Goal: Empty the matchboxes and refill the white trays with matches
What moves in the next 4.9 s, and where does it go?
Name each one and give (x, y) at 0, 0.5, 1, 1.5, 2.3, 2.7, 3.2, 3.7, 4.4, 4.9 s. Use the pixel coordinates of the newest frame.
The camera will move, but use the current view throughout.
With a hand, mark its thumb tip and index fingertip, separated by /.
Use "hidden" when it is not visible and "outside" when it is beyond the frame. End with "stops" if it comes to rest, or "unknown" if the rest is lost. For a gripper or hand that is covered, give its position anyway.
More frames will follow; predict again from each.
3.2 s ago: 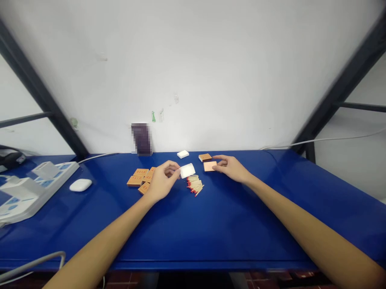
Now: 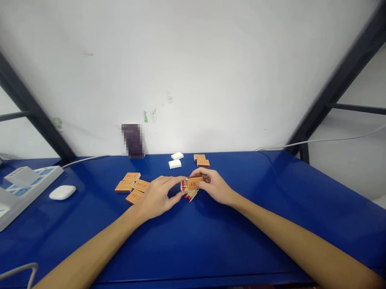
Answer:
orange matchbox sleeve: (195, 183) (195, 182) (195, 185) (198, 185) (187, 189) (184, 190) (196, 185) (204, 182) (201, 186) (203, 182)
white matchbox tray: (184, 185) (187, 184) (187, 188) (188, 188) (179, 193) (177, 191) (182, 191) (187, 193) (187, 193) (189, 190)
left hand: (183, 191)/(187, 179) (183, 190)/(188, 184) (184, 192)/(187, 187) (184, 191)/(187, 188) (188, 195)/(189, 189) (186, 193)/(188, 192) (184, 194)/(186, 191) (184, 196)/(187, 191) (185, 196)/(189, 188) (186, 199)/(191, 184)
right hand: (197, 184)/(191, 180) (200, 186)/(197, 185) (200, 187)/(198, 186) (203, 186)/(200, 186) (197, 190)/(191, 190) (196, 190)/(185, 186) (203, 185)/(198, 185) (208, 183)/(205, 182) (191, 194)/(194, 190) (192, 190)/(195, 185)

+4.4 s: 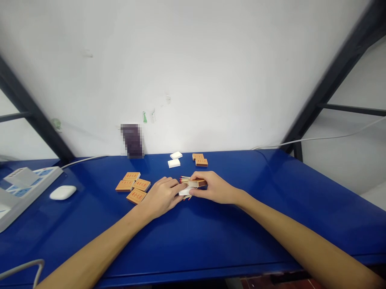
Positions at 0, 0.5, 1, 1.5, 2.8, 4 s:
orange matchbox sleeve: (200, 183) (202, 179) (208, 167) (208, 169) (201, 170) (200, 171)
white matchbox tray: (186, 191) (188, 188) (197, 169) (197, 170) (177, 168) (177, 168)
red-tipped match: hidden (197, 207) (197, 207) (197, 207) (189, 229) hidden
left hand: (185, 194)/(188, 187) (185, 197)/(190, 182) (185, 201)/(189, 188) (184, 197)/(181, 196) (197, 224)/(196, 225) (137, 152)/(125, 158)
right hand: (190, 192)/(193, 188) (191, 188)/(194, 183) (200, 171)/(201, 167) (201, 172)/(204, 171) (204, 173)/(199, 166) (204, 175)/(204, 176)

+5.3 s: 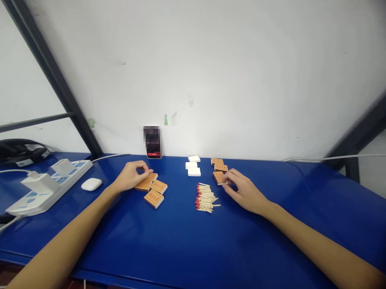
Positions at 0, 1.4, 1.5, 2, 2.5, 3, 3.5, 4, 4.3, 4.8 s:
orange matchbox sleeve: (159, 186) hidden hidden (188, 191) (204, 220) (210, 204) (212, 201) (212, 211) (216, 215) (214, 215)
white matchbox tray: hidden hidden hidden hidden hidden (195, 203) (198, 203) (199, 212) (202, 213) (200, 215)
left hand: (153, 171)/(147, 175) (169, 184)/(175, 184) (169, 184)/(176, 184) (192, 195)/(199, 177) (209, 235)/(220, 198) (202, 214)/(211, 194) (202, 209)/(208, 195) (197, 209)/(201, 210) (197, 211)/(204, 206) (203, 221)/(200, 219)
right hand: (224, 184)/(225, 186) (224, 185)/(221, 188) (224, 186)/(221, 189) (216, 206)/(210, 204) (211, 224)/(200, 226) (218, 200)/(216, 207) (212, 205)/(206, 193) (216, 218)/(209, 212) (218, 221)/(215, 217) (216, 222)/(214, 219)

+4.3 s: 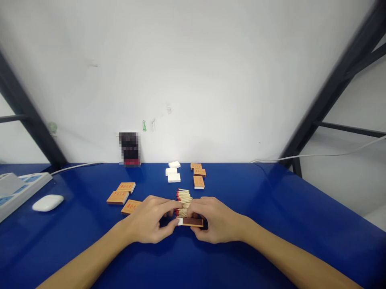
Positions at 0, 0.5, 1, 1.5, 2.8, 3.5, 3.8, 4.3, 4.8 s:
orange matchbox sleeve: (193, 222) (192, 222) (190, 223) (208, 226) (201, 225) (201, 225) (201, 225) (205, 216) (207, 216)
white matchbox tray: (180, 222) (178, 224) (176, 223) (183, 229) (186, 225) (184, 218) (185, 216) (184, 209) (178, 195)
left hand: (175, 220)/(183, 214) (181, 230)/(179, 228) (182, 236)/(178, 220) (182, 241)/(176, 225) (180, 231)/(177, 217) (180, 225)/(185, 209) (178, 222)/(185, 208) (178, 218)/(184, 202) (175, 203)/(177, 190)
right hand: (196, 227)/(193, 223) (194, 229)/(192, 226) (188, 220)/(186, 216) (207, 229)/(204, 225) (191, 228)/(192, 227) (189, 213)/(188, 215) (191, 208)/(190, 214) (201, 225)/(197, 208) (209, 224)/(206, 215)

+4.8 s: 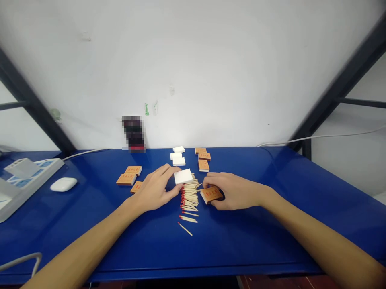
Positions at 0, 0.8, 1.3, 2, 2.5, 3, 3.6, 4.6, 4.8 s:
orange matchbox sleeve: (212, 194) (216, 167) stops
white matchbox tray: (183, 177) (170, 167) (170, 172) (169, 168) stops
orange matchbox sleeve: (137, 187) (137, 187) (137, 187) (137, 187) (137, 187) (148, 192) (164, 187) (185, 199) (189, 194)
red-tipped match: (185, 229) (185, 229) (185, 229) (188, 216) hidden hidden hidden hidden hidden
left hand: (181, 184)/(182, 172) (168, 171)/(166, 167) (166, 168)/(167, 158) (174, 180)/(175, 178) (139, 195)/(142, 178) (156, 198)/(152, 190) (168, 194)/(174, 179) (186, 208)/(191, 183) (182, 205)/(186, 181)
right hand: (214, 202)/(211, 194) (214, 161)/(219, 156) (218, 160)/(220, 167) (189, 216)/(199, 221) (192, 210)/(206, 214) (192, 204)/(203, 212) (193, 200)/(198, 207) (191, 197)/(185, 191) (193, 191)/(188, 186)

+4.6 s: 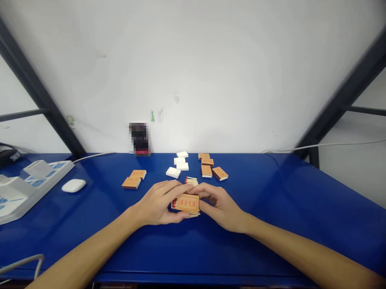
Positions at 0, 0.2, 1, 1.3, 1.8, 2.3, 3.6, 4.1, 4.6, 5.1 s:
orange matchbox sleeve: (188, 203) (192, 199) (204, 203) (205, 205) (205, 204) (206, 204) (219, 173) (224, 162) (230, 163) (228, 166)
white matchbox tray: (175, 203) (178, 198) (187, 202) (189, 203) (189, 203) (188, 205) (185, 184) (172, 177) (190, 197) (189, 192)
left hand: (188, 213)/(194, 189) (184, 209)/(189, 186) (186, 209)/(186, 194) (186, 209)/(189, 199) (188, 216)/(192, 198) (187, 209)/(190, 204) (176, 184)/(179, 184) (167, 175)/(165, 181) (185, 200)/(186, 197) (183, 194)/(183, 191)
right hand: (194, 202)/(188, 196) (196, 197)/(191, 192) (204, 205)/(194, 197) (203, 209)/(200, 206) (206, 209)/(200, 207) (209, 209)/(202, 205) (219, 178)/(214, 174) (224, 164)/(227, 158) (231, 164)/(233, 161) (228, 165)/(230, 164)

